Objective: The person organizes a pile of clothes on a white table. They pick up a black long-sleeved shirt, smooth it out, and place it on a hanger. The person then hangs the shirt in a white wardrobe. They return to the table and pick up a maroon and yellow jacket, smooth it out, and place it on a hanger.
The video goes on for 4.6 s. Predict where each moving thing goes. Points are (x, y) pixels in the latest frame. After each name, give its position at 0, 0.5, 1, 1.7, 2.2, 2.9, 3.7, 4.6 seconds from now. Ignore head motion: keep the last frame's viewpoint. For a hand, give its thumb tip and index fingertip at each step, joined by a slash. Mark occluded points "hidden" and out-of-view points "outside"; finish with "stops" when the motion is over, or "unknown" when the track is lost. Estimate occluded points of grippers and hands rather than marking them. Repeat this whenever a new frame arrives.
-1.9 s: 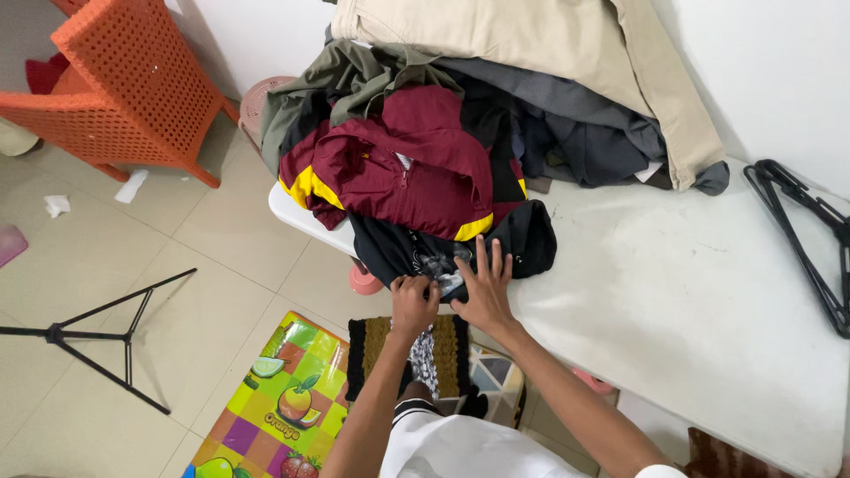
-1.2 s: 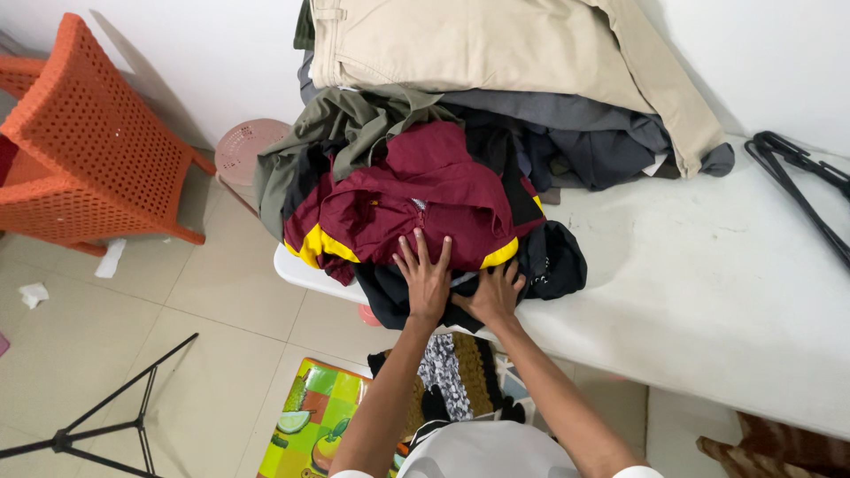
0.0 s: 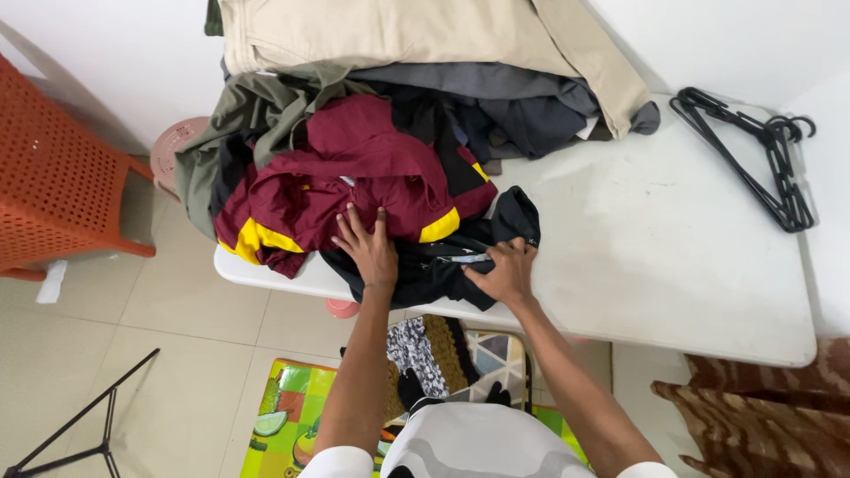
black long-sleeved shirt: (445, 266) (541, 274) (539, 273) (540, 276) (592, 298) (627, 305) (614, 284) (589, 279)
left hand: (385, 237)/(381, 209) (457, 254)/(428, 228) (493, 273)/(481, 242) (418, 246)/(439, 214) (417, 245)/(435, 213) (576, 344)/(581, 286) (541, 245)/(528, 244) (532, 304)/(542, 284)
right hand: (466, 272)/(487, 256) (577, 288)/(597, 280) (529, 266)/(529, 235) (494, 244)/(500, 220) (573, 247)/(581, 236) (637, 261)/(655, 257) (610, 358)/(632, 297) (620, 292)/(639, 286)

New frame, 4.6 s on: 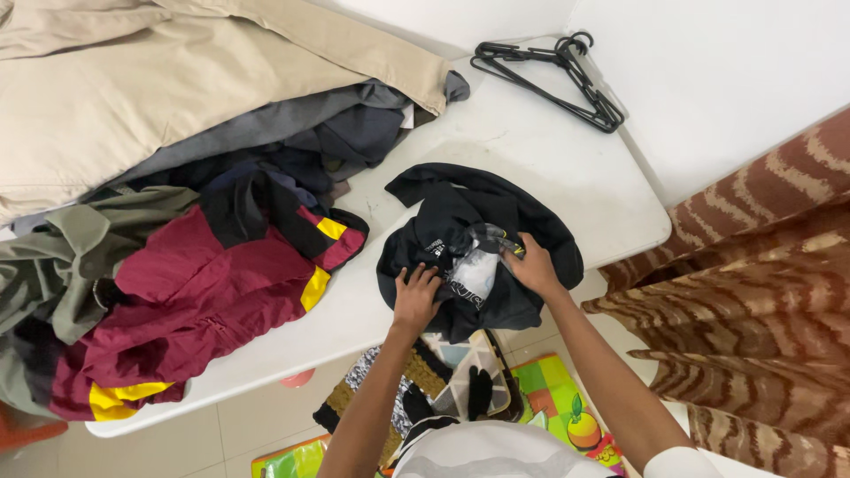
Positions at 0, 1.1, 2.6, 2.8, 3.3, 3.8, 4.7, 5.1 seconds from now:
black long-sleeved shirt: (475, 252) (468, 248) (482, 220) (483, 220) (485, 221) (478, 220) (474, 243) (477, 238)
left hand: (442, 301)/(441, 279) (446, 300)/(423, 244) (429, 247)/(388, 234) (447, 247)/(431, 224) (440, 251)/(426, 228) (455, 278)/(458, 270) (450, 285)/(449, 275) (531, 283)/(518, 259)
right hand: (504, 250)/(517, 235) (484, 274)/(488, 252) (565, 177)/(584, 164) (517, 240)/(536, 230) (575, 191)/(579, 195) (541, 249)/(543, 244) (562, 264)/(571, 266) (555, 261)/(567, 262)

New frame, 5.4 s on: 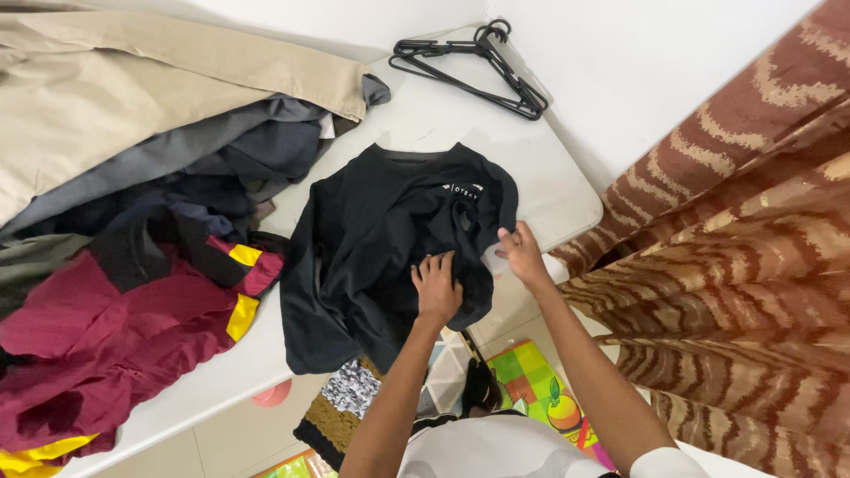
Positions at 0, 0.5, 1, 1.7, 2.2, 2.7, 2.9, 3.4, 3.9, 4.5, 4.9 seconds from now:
black long-sleeved shirt: (398, 246) (409, 245) (413, 234) (420, 236) (421, 228) (410, 233) (411, 233) (435, 230) (442, 228) (422, 232) (417, 233)
left hand: (456, 284)/(450, 253) (484, 274)/(463, 241) (451, 250)/(444, 237) (534, 233)/(516, 227) (551, 215)/(546, 213) (538, 219)/(542, 226) (511, 215)/(509, 216) (389, 227)/(378, 215) (378, 254)/(360, 244) (348, 273)/(332, 264) (303, 284)/(280, 268)
right hand: (501, 232)/(503, 230) (537, 226)/(540, 208) (561, 202)/(560, 194) (556, 210)/(550, 212) (589, 197)/(576, 198) (622, 215)/(613, 219) (631, 221)/(641, 216) (467, 252)/(490, 215) (520, 247)/(516, 206) (460, 253)/(466, 226) (402, 256)/(410, 230)

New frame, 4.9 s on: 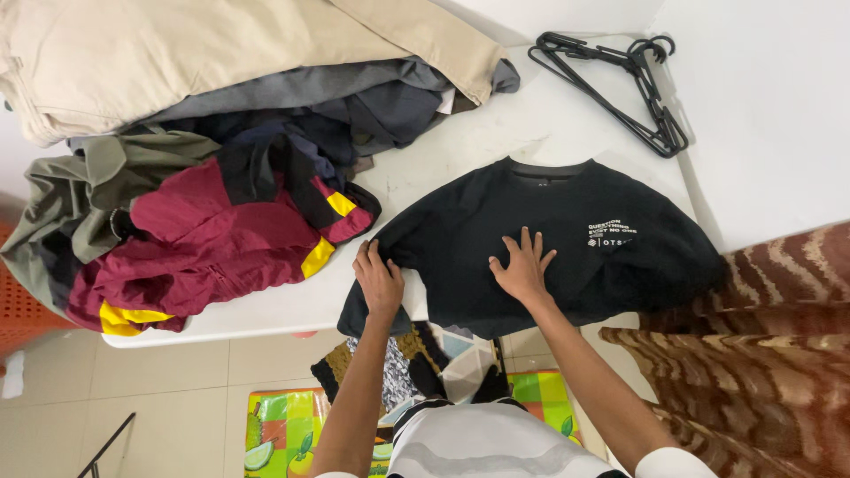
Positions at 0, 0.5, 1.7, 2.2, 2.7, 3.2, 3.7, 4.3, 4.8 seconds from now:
black long-sleeved shirt: (518, 248) (499, 253) (516, 244) (512, 234) (505, 230) (505, 228) (508, 229) (521, 234) (528, 233)
left hand: (391, 262)/(374, 240) (444, 253)/(444, 228) (464, 243)/(444, 222) (464, 218)/(437, 191) (462, 204)/(437, 173) (459, 205)/(438, 176) (478, 226)/(465, 201) (483, 209)/(466, 185) (488, 204)/(467, 177)
right hand: (492, 264)/(507, 240) (455, 269)/(465, 235) (555, 222)/(598, 202) (549, 201)/(590, 177) (548, 215)/(585, 203) (555, 223)/(595, 212) (537, 220)/(564, 203) (573, 192)/(603, 174) (572, 182)/(606, 159)

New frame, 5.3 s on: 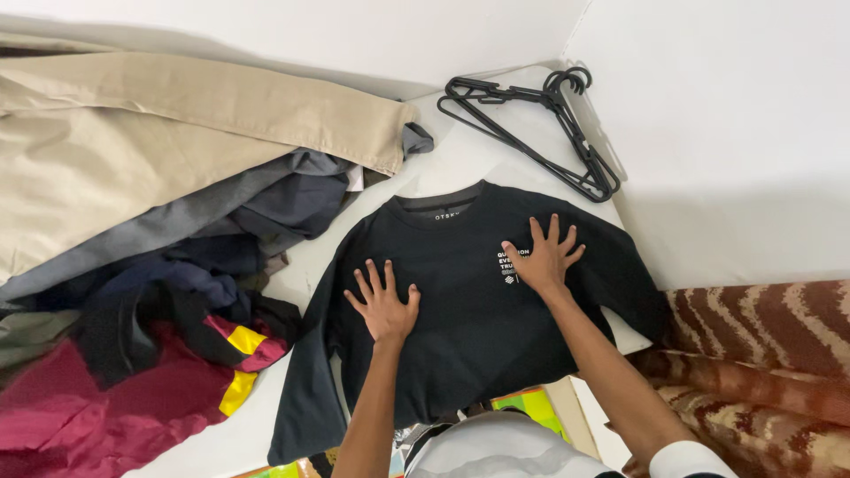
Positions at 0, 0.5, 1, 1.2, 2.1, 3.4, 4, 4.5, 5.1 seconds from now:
black plastic hanger: hidden (528, 127) (530, 130) (531, 133) (526, 136) (433, 230) (435, 243) (437, 241) (445, 258)
left hand: (412, 287)/(385, 262) (407, 285)/(395, 263) (407, 284)/(395, 264) (408, 284)/(395, 264) (407, 284)/(395, 264) (405, 287)/(394, 268) (386, 291)/(373, 268) (333, 291)/(319, 267) (341, 297)/(329, 273)
right hand: (506, 248)/(534, 221) (588, 183)/(598, 174) (603, 182)/(606, 177) (602, 182)/(609, 179) (559, 190)/(560, 182) (483, 249)/(487, 230) (464, 257)/(483, 223) (451, 256)/(479, 220) (470, 236)/(484, 230)

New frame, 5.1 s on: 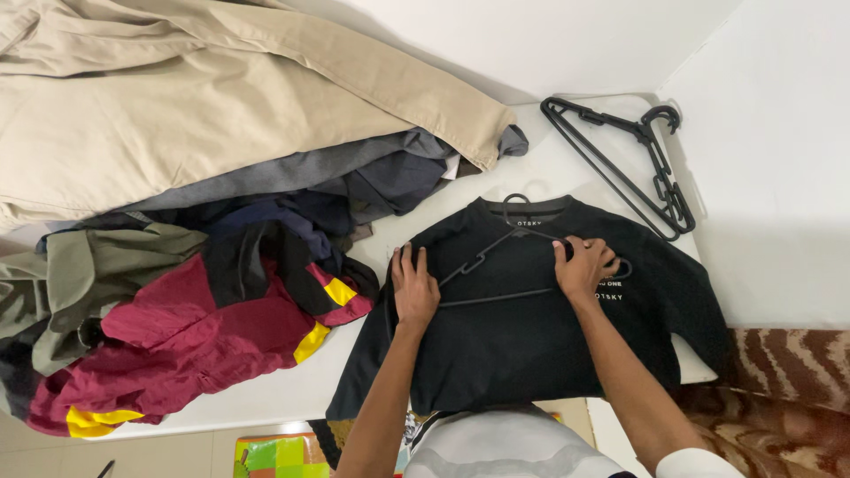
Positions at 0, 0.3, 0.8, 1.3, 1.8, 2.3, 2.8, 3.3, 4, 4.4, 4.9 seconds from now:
black plastic hanger: (523, 263) (546, 244) (609, 201) (605, 202) (524, 205) (505, 212) (499, 215) (507, 219) stops
left hand: (426, 276)/(421, 250) (446, 270)/(446, 247) (495, 233)/(478, 224) (492, 221)/(486, 225) (488, 213)/(481, 216) (503, 212)/(496, 209) (499, 241)/(497, 226) (547, 244)/(543, 243) (546, 256)/(539, 250) (548, 238)/(540, 235) (554, 260)/(536, 250)
right hand: (556, 246)/(569, 243) (588, 235)/(595, 232) (654, 196)/(659, 192) (648, 190)/(652, 182) (560, 199)/(563, 192) (540, 212)/(540, 209) (588, 218)/(589, 210) (596, 244)/(588, 227) (583, 243)/(594, 230) (611, 229)/(616, 233) (605, 213)/(611, 215)

